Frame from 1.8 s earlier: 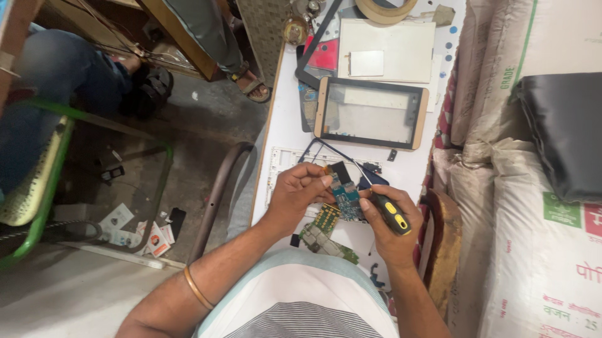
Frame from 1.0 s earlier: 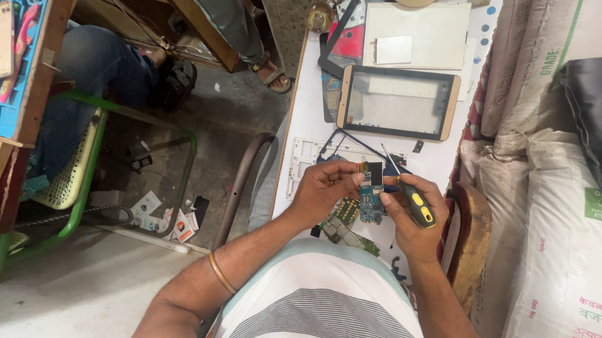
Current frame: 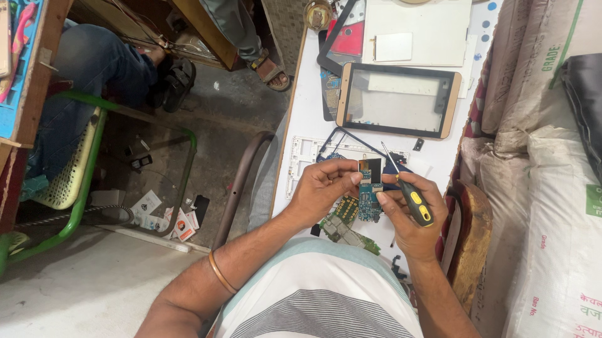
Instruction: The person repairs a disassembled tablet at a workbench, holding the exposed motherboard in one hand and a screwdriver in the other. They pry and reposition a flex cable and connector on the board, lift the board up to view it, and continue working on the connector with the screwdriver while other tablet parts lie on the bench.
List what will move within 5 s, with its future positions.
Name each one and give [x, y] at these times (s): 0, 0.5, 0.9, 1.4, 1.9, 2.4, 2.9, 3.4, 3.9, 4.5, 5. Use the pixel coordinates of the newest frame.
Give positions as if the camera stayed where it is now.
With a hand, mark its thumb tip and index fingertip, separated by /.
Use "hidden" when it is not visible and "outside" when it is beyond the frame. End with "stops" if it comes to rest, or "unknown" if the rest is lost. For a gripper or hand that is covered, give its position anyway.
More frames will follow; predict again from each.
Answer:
blue circuit board: [370, 192] [371, 191] [371, 190] [371, 190] [370, 190] [361, 175] [359, 169] [359, 171] [348, 159] [366, 169] [372, 179]
black and yellow screwdriver: [409, 192] [410, 192] [411, 192] [411, 192] [410, 194] [425, 198] [413, 212] [406, 215] [410, 210] [415, 196] [427, 191]
left hand: [356, 178]/[363, 168] [360, 185]/[366, 168] [359, 183]/[365, 166] [358, 180]/[364, 167] [358, 175]/[362, 174] [345, 159]/[349, 160] [341, 153]/[344, 155] [341, 154]/[345, 155] [326, 146]/[331, 149] [340, 166]/[343, 165] [347, 186]/[351, 154]
right hand: [383, 198]/[400, 176] [383, 196]/[402, 175] [383, 196]/[402, 174] [383, 195]/[402, 174] [382, 196]/[400, 176] [410, 193]/[419, 180] [403, 214]/[400, 192] [391, 209]/[389, 195] [394, 202]/[400, 188] [395, 193]/[410, 174] [407, 187]/[420, 170]

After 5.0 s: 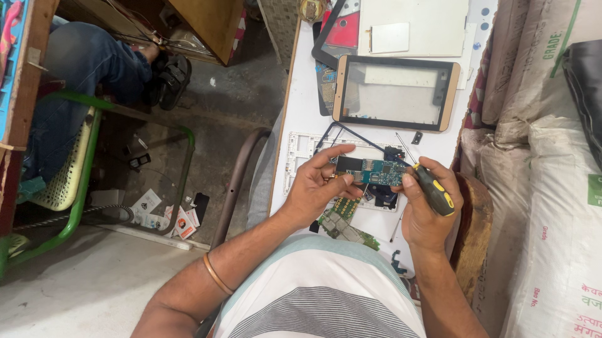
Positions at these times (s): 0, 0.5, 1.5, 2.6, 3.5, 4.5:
blue circuit board: [373, 171] [375, 171] [373, 171] [359, 153] [358, 153] [354, 154]
black and yellow screwdriver: [428, 181] [430, 181] [429, 183] [411, 203] [416, 200] [409, 202]
left hand: [348, 179]/[351, 147] [356, 183]/[356, 154] [347, 176]/[352, 150] [340, 164]/[340, 143] [338, 164]/[340, 143] [335, 163]/[335, 144]
right hand: [408, 178]/[420, 160] [410, 178]/[423, 160] [408, 180]/[423, 161] [396, 194]/[398, 182] [402, 190]/[404, 178] [391, 194]/[398, 178]

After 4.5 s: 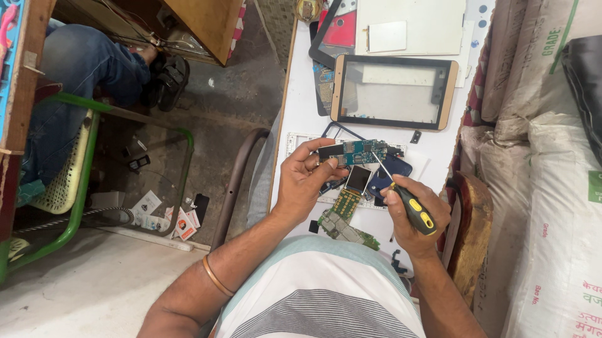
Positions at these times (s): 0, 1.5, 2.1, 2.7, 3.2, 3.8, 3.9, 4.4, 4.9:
blue circuit board: [353, 153] [360, 159] [354, 156] [363, 178] stops
black and yellow screwdriver: [408, 200] [418, 199] [436, 197] [417, 191] [415, 193] [411, 195] stops
left hand: [334, 162]/[334, 142] [341, 171]/[344, 152] [334, 163]/[336, 141] [338, 175]/[346, 155] [340, 179]/[348, 158] [346, 198]/[350, 156] [346, 196]/[351, 156] [345, 196]/[350, 166] [345, 197]/[350, 166]
right hand: [391, 193]/[397, 176] [406, 192]/[406, 180] [422, 189]/[429, 174] [379, 203]/[414, 173] [378, 206]/[409, 174] [375, 205]/[402, 174] stops

